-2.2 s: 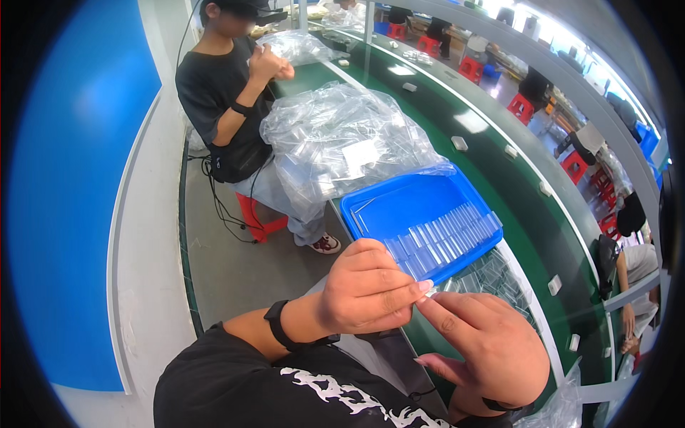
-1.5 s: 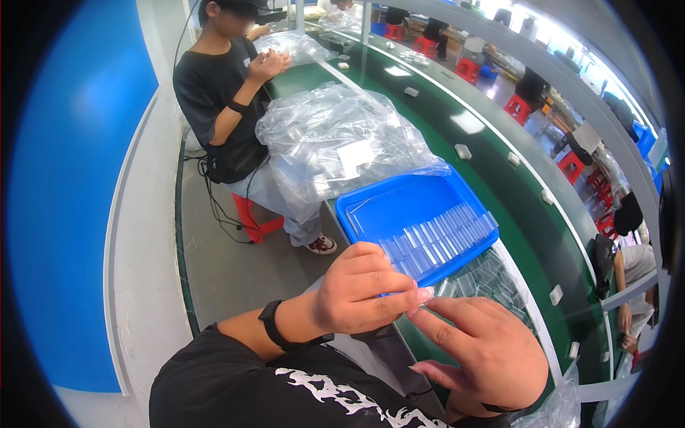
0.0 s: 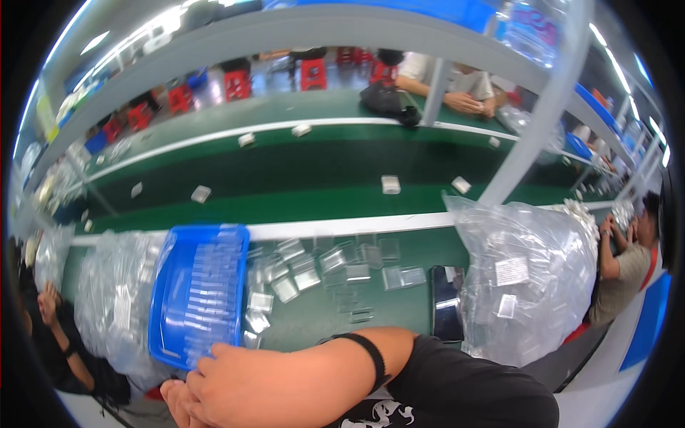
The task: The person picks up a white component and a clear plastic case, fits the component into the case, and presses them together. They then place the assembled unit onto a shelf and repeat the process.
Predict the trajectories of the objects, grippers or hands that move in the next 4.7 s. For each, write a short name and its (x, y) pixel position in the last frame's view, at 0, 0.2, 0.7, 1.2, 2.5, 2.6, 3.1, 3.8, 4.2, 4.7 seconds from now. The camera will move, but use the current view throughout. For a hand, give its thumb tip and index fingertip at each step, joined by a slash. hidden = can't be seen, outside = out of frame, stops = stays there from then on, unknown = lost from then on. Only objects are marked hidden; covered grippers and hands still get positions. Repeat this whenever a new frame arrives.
white component with wire leads: (301, 131) (301, 131) (301, 131) (301, 131) (330, 365) (328, 369) (357, 372) (393, 372) (391, 377) (363, 390)
clear plastic case: (252, 340) (252, 340) (252, 340) (252, 340) (252, 340) (252, 340) (252, 340) (252, 340) (272, 371) (275, 399)
left hand: (214, 389)/(202, 384) (209, 388)/(197, 380) (194, 381)/(191, 371) (173, 370)/(169, 362) (292, 393)/(278, 359) (292, 395)/(282, 367) (313, 401)/(306, 380) (292, 372)/(268, 341) (293, 383)/(275, 361) (299, 408)/(303, 379)
right hand: (223, 409)/(217, 395) (237, 402)/(232, 391) (236, 149)/(262, 167) (342, 128)/(331, 119) (308, 392)/(273, 371) (299, 393)/(275, 358) (308, 411)/(292, 380) (346, 394)/(341, 373) (351, 390)/(347, 374) (330, 395)/(324, 383)

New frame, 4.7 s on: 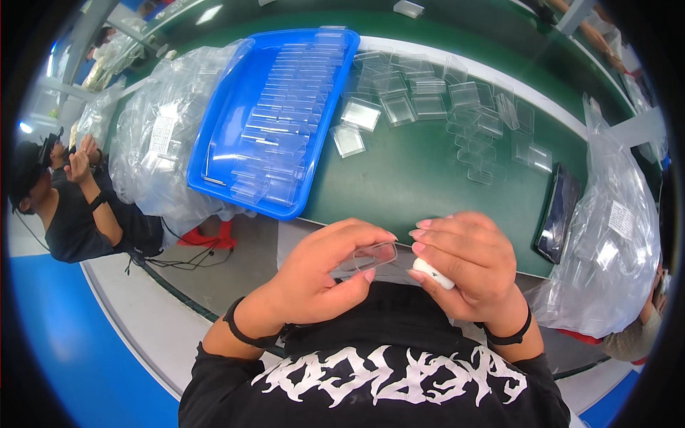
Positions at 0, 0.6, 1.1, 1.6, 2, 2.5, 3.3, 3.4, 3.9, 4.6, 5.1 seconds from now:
white component with wire leads: (432, 274) (425, 282) (410, 284) (404, 271) (402, 270) (402, 266) (418, 260) stops
clear plastic case: (367, 260) (386, 272) (382, 278) (395, 276) (389, 276) (389, 272) (387, 268) (385, 268) (387, 265) (380, 266) (379, 265)
left hand: (368, 277)/(391, 237) (379, 277)/(392, 255) (366, 283)/(385, 261) (392, 288)/(395, 256) (386, 291)/(395, 258) (395, 294)/(393, 258) (393, 291)/(401, 243) (397, 288)/(403, 243) (399, 290)/(405, 247) (391, 301)/(393, 231) (390, 294)/(396, 240)
right hand: (417, 270)/(421, 249) (408, 285)/(415, 262) (406, 282)/(408, 260) (417, 266)/(413, 246) (421, 284)/(417, 268) (416, 291)/(423, 281) (424, 272)/(413, 236) (423, 271)/(413, 237) (420, 277)/(417, 242) (426, 276)/(420, 239) (437, 279)/(432, 242)

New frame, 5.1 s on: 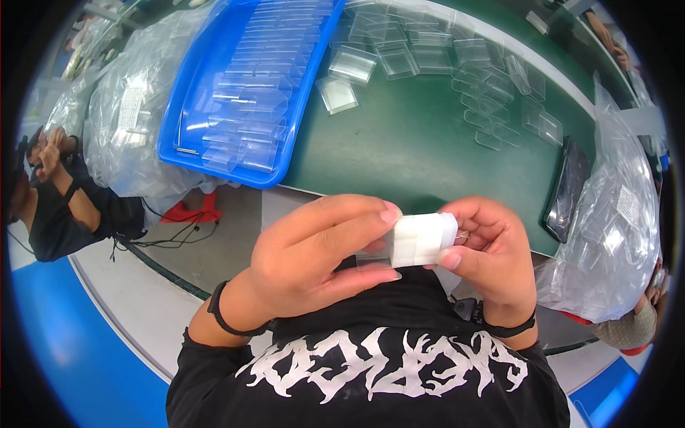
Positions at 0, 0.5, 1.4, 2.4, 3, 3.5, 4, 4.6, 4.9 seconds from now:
white component with wire leads: (423, 239) (420, 259) (421, 258) (407, 265) (399, 263) (407, 224) (417, 258) (396, 205) (406, 216)
clear plastic case: (377, 244) (402, 260) (402, 259) (399, 266) (395, 263) (405, 228) (416, 263) (394, 212) (405, 221)
left hand: (388, 275)/(397, 211) (382, 273)/(400, 254) (392, 282)/(415, 257) (395, 283)/(415, 247) (392, 280)/(404, 246) (398, 246)/(415, 223) (389, 300)/(408, 219) (403, 244)/(385, 168) (400, 256)/(380, 156)
right hand: (444, 258)/(437, 214) (426, 285)/(424, 241) (422, 287)/(429, 239) (432, 278)/(432, 258) (418, 281)/(425, 254) (390, 276)/(438, 202) (417, 286)/(433, 222) (392, 251)/(419, 192) (402, 244)/(432, 184)

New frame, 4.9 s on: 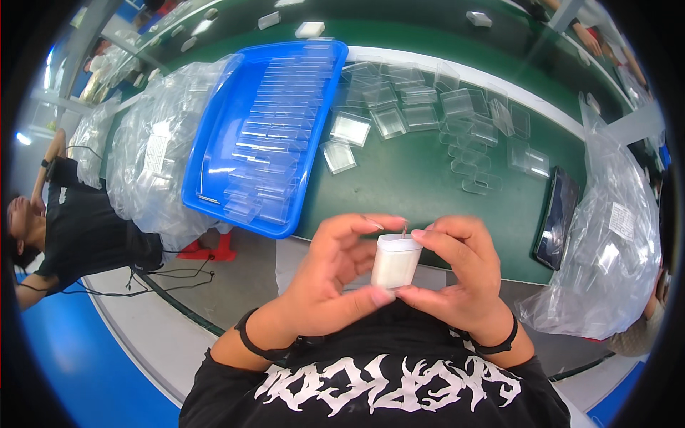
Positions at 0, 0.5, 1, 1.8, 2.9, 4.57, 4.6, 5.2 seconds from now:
white component with wire leads: (396, 262) (395, 290) (395, 276) (408, 280) (409, 284) (407, 284) (407, 282) (509, 33)
clear plastic case: (395, 266) (394, 295) (394, 281) (408, 285) (409, 289) (407, 282) (407, 280) (509, 33)
left hand: (390, 295)/(373, 214) (386, 327)/(386, 257) (385, 319)/(380, 239) (392, 301)/(385, 251) (392, 311)/(384, 255) (396, 315)/(403, 264) (394, 313)/(403, 262) (366, 282)/(365, 238)
right hand: (396, 285)/(416, 234) (393, 321)/(404, 264) (397, 306)/(416, 244) (404, 307)/(415, 286) (407, 307)/(422, 284) (412, 314)/(420, 256) (412, 314)/(420, 254) (456, 206)/(465, 159)

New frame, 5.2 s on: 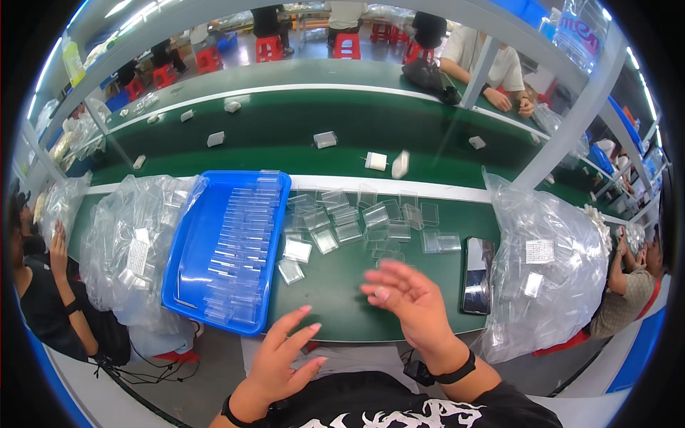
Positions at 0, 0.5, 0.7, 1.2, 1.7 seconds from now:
white component with wire leads: (376, 162) (376, 162) (376, 162) (391, 164) (354, 186)
left hand: (324, 359)/(317, 327) (319, 359)/(323, 339) (317, 358)/(318, 336) (312, 356)/(315, 333) (301, 346)/(295, 312)
right hand: (380, 293)/(382, 257) (419, 243)/(423, 228) (385, 163)/(390, 148) (397, 167)/(387, 148) (354, 202)/(349, 171)

